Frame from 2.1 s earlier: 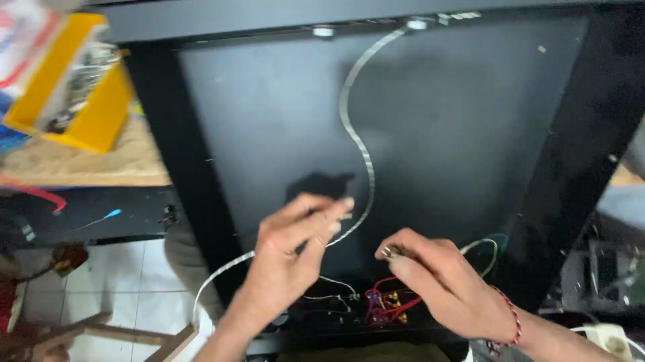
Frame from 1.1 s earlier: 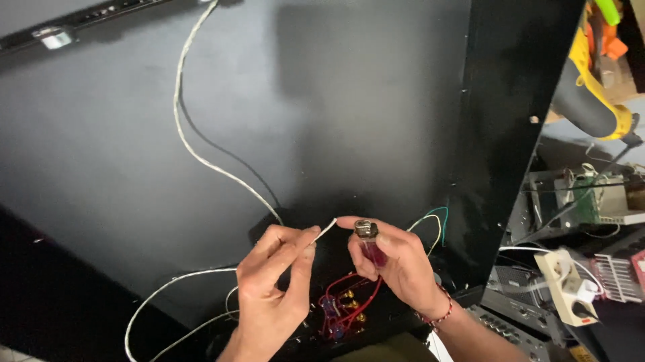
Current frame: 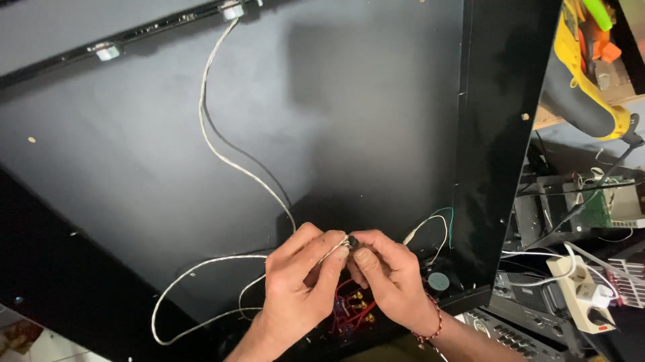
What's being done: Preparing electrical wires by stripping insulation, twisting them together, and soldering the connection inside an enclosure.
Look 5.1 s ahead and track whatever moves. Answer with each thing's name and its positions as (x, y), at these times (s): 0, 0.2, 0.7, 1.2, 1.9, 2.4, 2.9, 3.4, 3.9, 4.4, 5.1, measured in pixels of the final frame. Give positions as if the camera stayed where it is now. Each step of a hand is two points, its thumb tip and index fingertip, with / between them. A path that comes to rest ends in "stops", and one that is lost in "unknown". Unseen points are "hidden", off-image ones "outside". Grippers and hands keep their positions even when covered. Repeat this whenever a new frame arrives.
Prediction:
white shielded cable: (292, 223) (292, 217) (272, 190) (260, 175) (317, 238) (321, 221) (320, 220) (323, 220) (324, 225) (325, 225) (318, 231)
cigarette lighter: (353, 246) (373, 236) (364, 201) (359, 169) (366, 75) (376, 68) (370, 67) (368, 76) stops
left hand: (341, 247)/(346, 238) (326, 244)/(343, 209) (331, 216)/(337, 203) (333, 181)/(338, 174) (332, 81)/(339, 58) (339, 63)/(344, 37) (340, 65)/(347, 39) (343, 67)/(353, 45) (347, 73)/(357, 53) (350, 70)/(358, 49) (346, 74)/(358, 45)
right hand: (359, 252)/(345, 246) (386, 231)/(352, 245) (372, 186)/(366, 225) (372, 153)/(359, 193) (388, 44)/(348, 106) (393, 57)/(356, 99) (387, 44)/(353, 97) (384, 57)/(359, 101) (386, 64)/(355, 102) stops

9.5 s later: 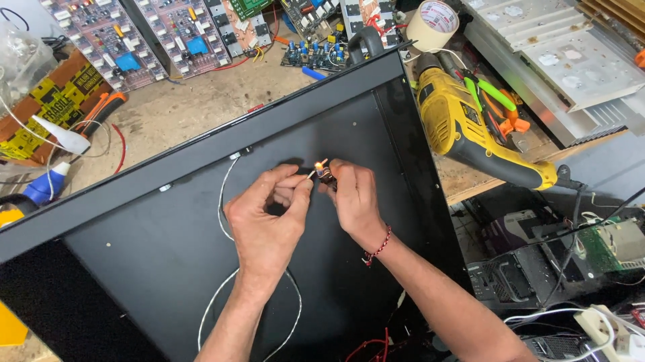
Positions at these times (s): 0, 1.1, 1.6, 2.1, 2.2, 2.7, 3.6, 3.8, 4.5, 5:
white shielded cable: (295, 286) (307, 279) (298, 303) (240, 247) (242, 246) (294, 294) (280, 302) (274, 276) (281, 278) (282, 269)
cigarette lighter: (326, 175) (409, 84) hidden hidden hidden hidden hidden hidden hidden hidden
left hand: (303, 183)/(300, 168) (297, 217)/(300, 206) (301, 228)/(312, 225) (297, 250)/(313, 247) (294, 254)/(312, 252) (221, 310)/(242, 321) (266, 300)/(274, 313) (268, 311)/(278, 314) (282, 307)/(294, 310) (283, 307)/(294, 309)
right hand: (339, 165)/(323, 191) (421, 87)/(426, 90) (415, 73)/(423, 82) (339, 250)/(334, 230) (335, 251)/(332, 233) (473, 219)/(479, 211) (292, 290)/(284, 279) (275, 300)/(274, 301) (283, 294)/(287, 300) (287, 295)/(278, 295)

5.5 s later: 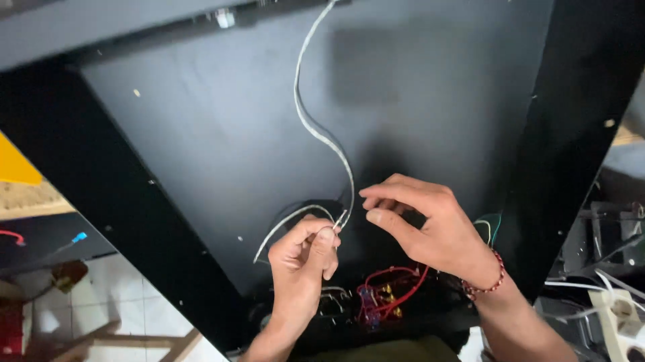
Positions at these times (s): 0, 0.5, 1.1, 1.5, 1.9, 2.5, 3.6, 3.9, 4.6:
left hand: (326, 230)/(339, 232) (340, 232)/(349, 232) (355, 224)/(361, 223) (350, 217)/(356, 220) (349, 220)/(357, 224) (346, 224)/(350, 221) (358, 240)/(366, 245) (353, 241)/(365, 245) (350, 230)/(362, 237)
right hand: (368, 213)/(358, 195) (364, 216)/(355, 211) (375, 216)/(365, 209) (371, 215)/(373, 217) (376, 224)/(382, 239) (362, 223)/(360, 222) (374, 241)/(377, 242) (370, 239)/(368, 241) (372, 215)/(368, 217)

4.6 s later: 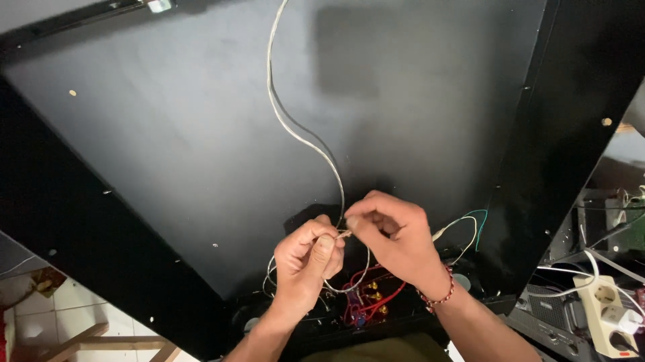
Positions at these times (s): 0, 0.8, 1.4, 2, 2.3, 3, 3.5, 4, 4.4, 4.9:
left hand: (328, 239)/(341, 245) (326, 242)/(334, 262) (323, 238)/(333, 237) (325, 238)/(332, 238) (326, 239)/(333, 240) (333, 245)/(342, 248) (329, 242)/(338, 242) (323, 240)/(332, 238) (318, 239)/(328, 239) (334, 241)/(343, 252)
right hand: (352, 221)/(347, 223) (347, 242)/(350, 257) (356, 231)/(348, 228) (351, 239)/(339, 220) (341, 239)/(335, 232) (350, 237)/(350, 243) (348, 224)/(352, 233) (350, 235)/(342, 231) (349, 234)/(342, 231) (350, 230)/(356, 241)

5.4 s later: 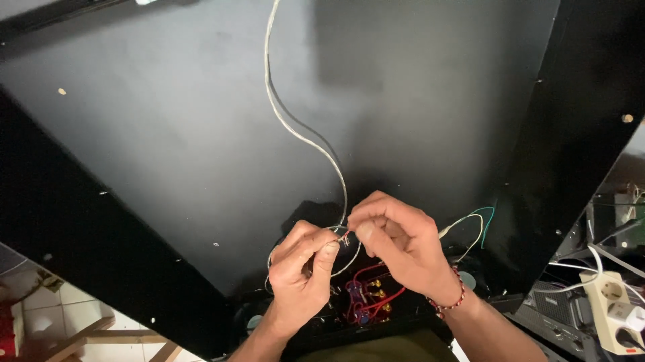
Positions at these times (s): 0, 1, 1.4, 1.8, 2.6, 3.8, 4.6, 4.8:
left hand: (332, 243)/(339, 242) (338, 250)/(339, 241) (332, 247)/(333, 239) (330, 246)/(331, 237) (340, 245)/(332, 242) (328, 246)/(330, 233) (329, 236)/(328, 230) (326, 238)/(326, 229)
right hand: (360, 228)/(348, 226) (350, 234)/(345, 238) (355, 241)/(346, 233) (352, 243)/(345, 237) (347, 237)/(345, 241) (345, 238)/(340, 235) (350, 237)/(340, 240) (349, 233)/(348, 227)

